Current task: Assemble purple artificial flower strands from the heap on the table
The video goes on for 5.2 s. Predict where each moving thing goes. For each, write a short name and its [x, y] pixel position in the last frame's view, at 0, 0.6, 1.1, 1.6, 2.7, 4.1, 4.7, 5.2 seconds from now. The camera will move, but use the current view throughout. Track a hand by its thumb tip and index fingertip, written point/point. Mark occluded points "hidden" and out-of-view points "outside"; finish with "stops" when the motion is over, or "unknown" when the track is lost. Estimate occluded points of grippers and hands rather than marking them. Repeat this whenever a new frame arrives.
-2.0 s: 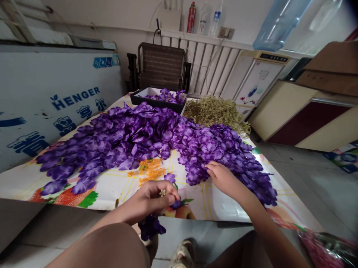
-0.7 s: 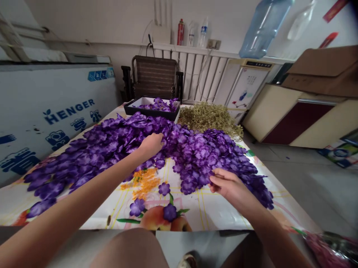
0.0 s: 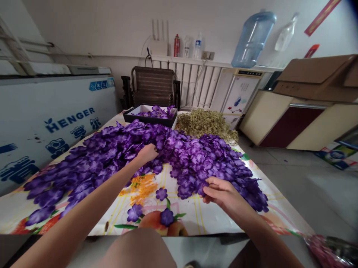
purple flower sprig with green stem: hidden hidden [142, 221] [135, 241] [139, 238] [91, 229] [108, 238] [123, 240]
purple fabric blossom: [202, 187] [200, 184] [182, 189] [179, 196] [179, 197] [121, 182] [140, 191] [155, 195]
small orange flower stamen: hidden hidden hidden hidden hidden hidden [167, 189] [176, 189]
left hand: [159, 152]/[158, 149] [156, 148]/[156, 148] [178, 186]/[166, 194] [178, 194]/[162, 206] [179, 202]/[169, 216] [118, 184]/[104, 201] [138, 191]/[123, 210] [155, 195]/[143, 212]
right hand: [203, 187]/[204, 187] [200, 184]/[200, 184] [190, 196]/[191, 194] [188, 196]/[181, 198] [184, 197]/[184, 186] [160, 187]/[161, 186] [166, 191]/[166, 190] [177, 186]/[177, 188]

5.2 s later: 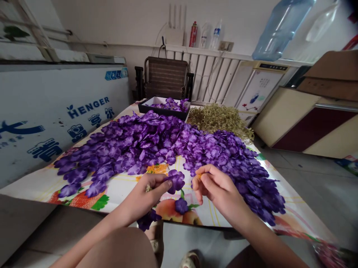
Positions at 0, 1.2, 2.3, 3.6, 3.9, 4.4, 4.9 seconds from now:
purple flower sprig with green stem: [148, 217] [166, 225] [167, 220] [166, 209] [169, 219] [174, 212] [172, 246]
purple fabric blossom: [175, 181] [195, 193] [193, 191] [191, 195] [196, 193] [208, 202] [203, 239]
small orange flower stamen: [198, 177] [196, 186] [192, 188] hidden hidden hidden [198, 221]
left hand: [175, 181]/[164, 195] [196, 191]/[182, 204] [193, 191]/[185, 205] [185, 196]/[191, 202] [187, 197]/[190, 199] [184, 191]/[187, 201] [199, 219]/[199, 229]
right hand: [200, 174]/[198, 176] [198, 183]/[197, 191] [197, 189]/[195, 194] [202, 195]/[195, 203] [207, 192]/[201, 198] [207, 201]/[202, 196] [218, 233]/[205, 251]

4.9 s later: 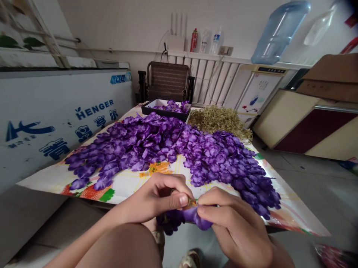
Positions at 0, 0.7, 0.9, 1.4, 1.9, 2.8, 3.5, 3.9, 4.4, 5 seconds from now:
purple flower sprig with green stem: [171, 220] [175, 218] [175, 218] [179, 210] [178, 215] [179, 214] [179, 209] [179, 203] [177, 208] [179, 195]
purple fabric blossom: [197, 216] [202, 215] [200, 213] [203, 203] [203, 201] [203, 198] [190, 183] [188, 180] [187, 188] [202, 173]
left hand: [194, 199]/[194, 209] [196, 203]/[196, 211] [196, 201]/[196, 210] [197, 197]/[198, 205] [200, 197]/[196, 207] [203, 195]/[192, 203] [193, 180]/[187, 192] [192, 180]/[180, 190] [191, 191]/[179, 195] [190, 177]/[190, 181]
right hand: [210, 213]/[197, 222] [218, 213]/[199, 218] [217, 210]/[200, 219] [205, 199]/[202, 207] unknown

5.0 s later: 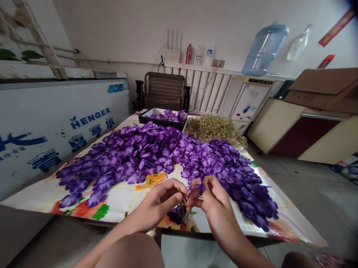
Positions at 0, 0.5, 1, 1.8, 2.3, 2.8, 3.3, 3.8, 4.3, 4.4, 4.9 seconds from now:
purple flower sprig with green stem: [178, 212] [187, 213] [183, 212] [185, 210] [184, 208] [184, 207] [187, 200] [188, 198] [183, 218] [186, 221] [158, 207]
purple fabric blossom: [201, 187] [205, 185] [200, 187] [196, 188] [191, 192] [196, 185] [197, 187] [193, 190] [189, 207] [189, 210] [163, 205]
left hand: [189, 193]/[189, 196] [191, 201]/[191, 204] [194, 196]/[182, 199] [191, 191]/[192, 194] [193, 193]/[190, 204] [188, 195]/[189, 197] [184, 191]/[192, 195] [185, 195]/[192, 196] [188, 196]/[189, 202] [189, 195]/[189, 201] [172, 173]/[170, 178]
right hand: [200, 178]/[199, 187] [204, 182]/[207, 187] [198, 184]/[202, 190] [194, 184]/[198, 191] [191, 187]/[192, 195] [193, 183]/[200, 186] [192, 187]/[198, 186] [191, 190]/[195, 187] [186, 198]/[189, 193] [184, 201]/[187, 196] [189, 177]/[185, 175]

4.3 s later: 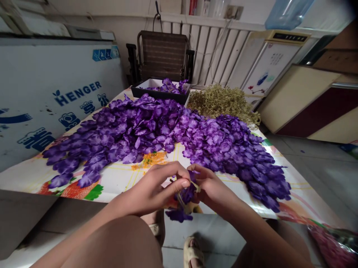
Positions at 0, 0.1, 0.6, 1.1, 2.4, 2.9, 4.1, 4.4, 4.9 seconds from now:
purple flower sprig with green stem: [182, 205] [185, 209] [149, 194] [137, 192] [161, 209] [158, 209] [154, 212] [160, 207] [167, 211]
purple fabric blossom: [189, 193] [189, 197] [156, 192] [144, 187] hidden hidden hidden hidden hidden
small orange flower stamen: hidden hidden [155, 190] [143, 186] hidden hidden hidden hidden hidden
purple fabric blossom: hidden hidden hidden [191, 146] [189, 168] [197, 151] [189, 167] [190, 169] [198, 178]
left hand: [188, 182]/[189, 188] [189, 180]/[189, 187] [167, 153]/[164, 159] [147, 144]/[152, 155] [190, 170]/[180, 179] [182, 169]/[181, 182] [188, 177]/[181, 179] [188, 169]/[179, 183] [196, 177]/[191, 189]
right hand: [185, 182]/[190, 175] [182, 185]/[187, 179] [189, 156]/[185, 155] [188, 147]/[182, 138] [190, 178]/[191, 133] [189, 148]/[193, 152] [203, 174]/[203, 179] [210, 173]/[208, 174] [207, 173]/[198, 172]

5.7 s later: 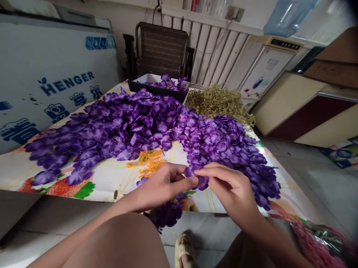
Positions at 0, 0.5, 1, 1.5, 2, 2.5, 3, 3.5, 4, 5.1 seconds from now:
purple flower sprig with green stem: [166, 213] [166, 211] [165, 212] [124, 176] [131, 184] [140, 193] [159, 204] [166, 206] [168, 203] hidden
purple fabric blossom: [197, 177] [196, 176] [195, 176] [133, 132] [142, 142] [160, 154] [185, 168] [189, 172] [193, 171] hidden
small orange flower stamen: hidden hidden hidden hidden [172, 155] [180, 156] [188, 162] [189, 167] hidden hidden
left hand: [203, 183]/[188, 191] [200, 181]/[183, 191] [196, 178]/[184, 192] [132, 138]/[114, 151] [142, 145]/[127, 158] [160, 155]/[149, 168] [184, 168]/[176, 183] [192, 172]/[187, 186] [195, 174]/[185, 188] unknown
right hand: [209, 175]/[195, 177] [203, 176]/[207, 179] [201, 177]/[204, 176] [174, 160]/[169, 162] [175, 158]/[169, 158] [181, 161]/[178, 160] [193, 170]/[189, 166] [193, 172]/[188, 169] [196, 174]/[198, 170] unknown

